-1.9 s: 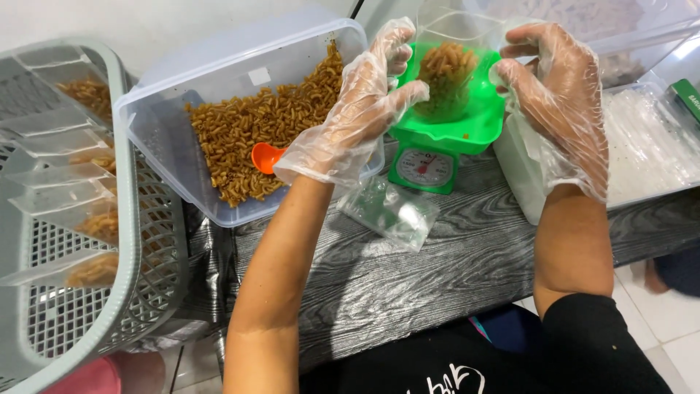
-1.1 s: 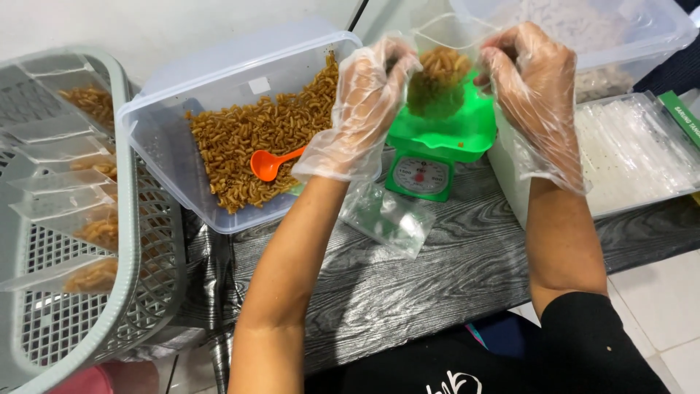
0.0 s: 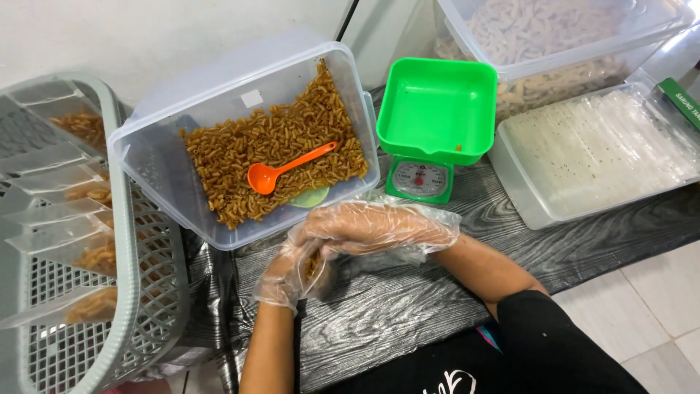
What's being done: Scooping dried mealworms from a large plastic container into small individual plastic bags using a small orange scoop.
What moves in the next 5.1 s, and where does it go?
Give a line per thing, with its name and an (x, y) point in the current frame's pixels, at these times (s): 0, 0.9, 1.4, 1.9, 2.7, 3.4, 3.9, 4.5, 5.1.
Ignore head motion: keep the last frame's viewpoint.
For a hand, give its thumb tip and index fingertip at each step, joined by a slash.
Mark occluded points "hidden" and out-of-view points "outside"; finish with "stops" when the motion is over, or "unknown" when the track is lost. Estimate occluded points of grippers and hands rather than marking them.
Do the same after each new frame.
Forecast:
clear plastic bag of mealworms: (315, 269) (311, 256) (309, 257) (306, 259) (304, 262) (299, 266) outside (65, 351) (68, 331)
left hand: (307, 242)/(314, 231) (281, 257)/(285, 248) (285, 258)/(281, 255) (287, 259)/(287, 259) (286, 262)/(287, 262) (340, 283)/(330, 249) (53, 337)/outside (50, 365)/(53, 372) (77, 376)/(58, 359)
right hand: (319, 253)/(288, 235) (315, 239)/(323, 239) (316, 241)/(321, 233) (317, 244)/(323, 239) (310, 249)/(316, 246) (304, 245)/(311, 246) (78, 239)/(105, 245) (51, 320)/(84, 315) (248, 245)/(249, 238)

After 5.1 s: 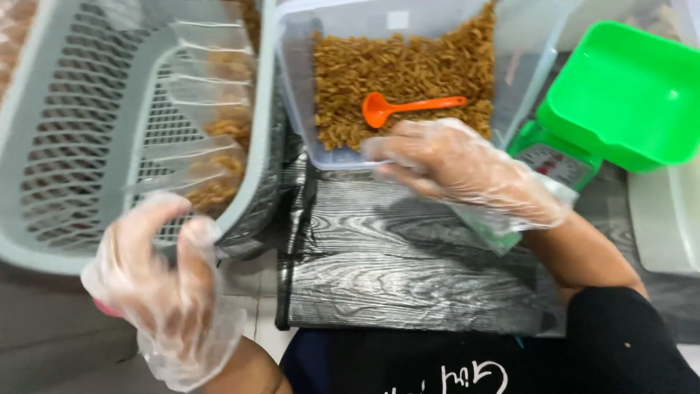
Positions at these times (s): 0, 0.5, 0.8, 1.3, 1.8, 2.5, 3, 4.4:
clear plastic zip bag: hidden (455, 193) (455, 193) (457, 197) (452, 224) (392, 217) (388, 211) (350, 211)
left hand: (209, 227)/(189, 206) (428, 207)/(417, 173) (437, 194)/(428, 166) (440, 199)/(438, 196) (426, 216)/(413, 196) (398, 252)/(374, 133) (410, 278)/(409, 149) (378, 178)/(354, 153)
right hand: (375, 168)/(375, 161) (467, 240)/(477, 194) (467, 243)/(476, 205) (468, 238)/(475, 206) (463, 203)/(452, 195) (403, 198)/(389, 172) (400, 188)/(395, 180) (428, 105)/(426, 105)

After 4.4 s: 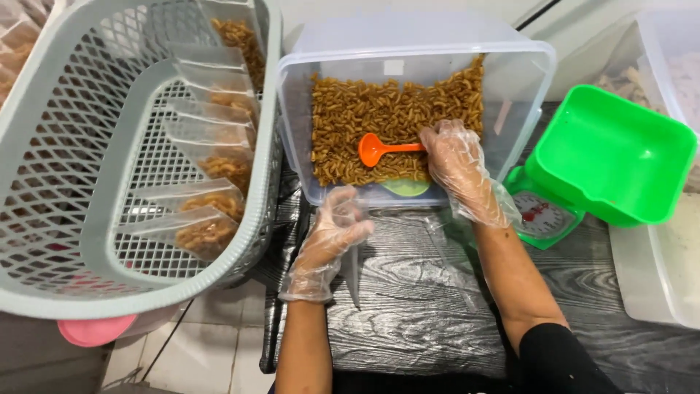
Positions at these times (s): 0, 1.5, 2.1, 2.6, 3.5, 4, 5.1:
small orange scoop: (396, 148) (350, 178) (387, 149) (406, 131) (380, 181) (398, 149) (424, 135)
left hand: (380, 222)/(356, 193) (388, 238)/(371, 206) (384, 236)/(369, 204) (377, 227)/(367, 192) (340, 219)/(370, 191) (330, 220)/(370, 192) (340, 219)/(376, 196)
right hand: (429, 148)/(427, 147) (380, 141)/(380, 148) (411, 123)/(418, 125) (424, 127)/(437, 116) (413, 196)/(397, 194) (418, 159)/(424, 153) (444, 112)/(458, 110)

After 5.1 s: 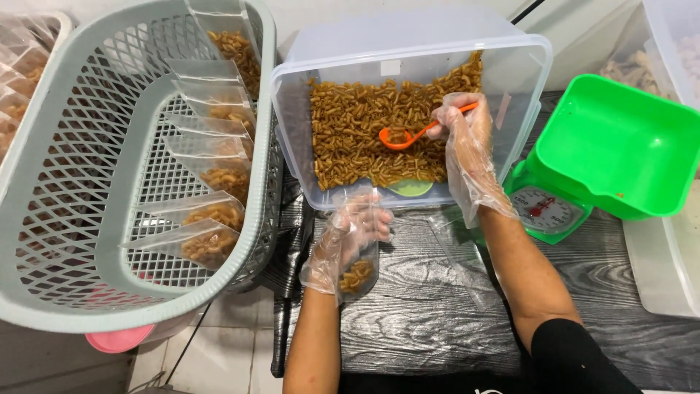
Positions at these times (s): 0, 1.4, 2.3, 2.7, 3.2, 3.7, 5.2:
small orange scoop: (422, 132) (401, 142) (405, 153) (405, 153) (405, 153) (403, 151) (397, 148)
left hand: (341, 220)/(378, 195) (336, 222)/(371, 192) (330, 215)/(368, 186) (330, 216)/(369, 186) (340, 223)/(380, 189) (340, 225)/(383, 190) (345, 247)/(394, 207)
right hand: (440, 109)/(454, 105) (429, 143)/(428, 136) (424, 211)/(412, 200) (421, 212)/(415, 208) (401, 194)/(394, 191) (433, 147)/(428, 138) (393, 242)/(386, 247)

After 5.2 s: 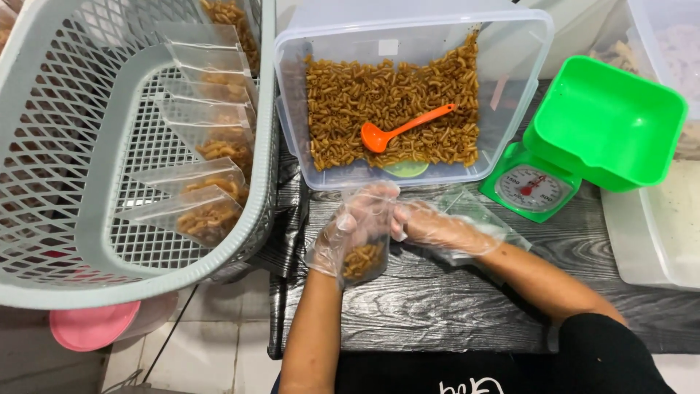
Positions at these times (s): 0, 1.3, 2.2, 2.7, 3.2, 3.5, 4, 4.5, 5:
small orange scoop: (400, 129) (404, 132) (374, 143) (371, 134) (409, 106) (405, 114) (396, 156) (405, 148) (409, 144)
left hand: (349, 228)/(395, 190) (353, 206)/(390, 179) (352, 208)/(392, 181) (355, 208)/(394, 183) (350, 202)/(390, 179) (350, 201)/(388, 175) (344, 201)/(383, 177) stops
right hand: (392, 226)/(384, 232) (442, 117)/(436, 109) (396, 126)/(396, 122) (400, 115)/(397, 115) (430, 98)/(435, 94) (425, 113)/(426, 106) (421, 166)/(402, 161) (438, 165)/(409, 160) (431, 119)/(430, 120)

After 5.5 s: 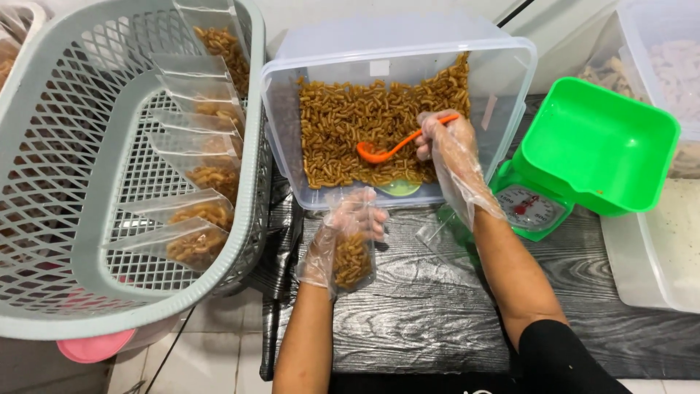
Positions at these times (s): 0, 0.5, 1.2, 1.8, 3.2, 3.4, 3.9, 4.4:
small orange scoop: (402, 143) (418, 121) (387, 166) (386, 173) (431, 123) (429, 119) (388, 168) (414, 154)
right hand: (425, 126)/(427, 127) (436, 115)/(440, 109) (412, 167)/(402, 158) (418, 190)/(395, 184) (445, 114)/(446, 112) (444, 115)/(447, 110) (414, 177)/(400, 168) (430, 162)/(421, 151)

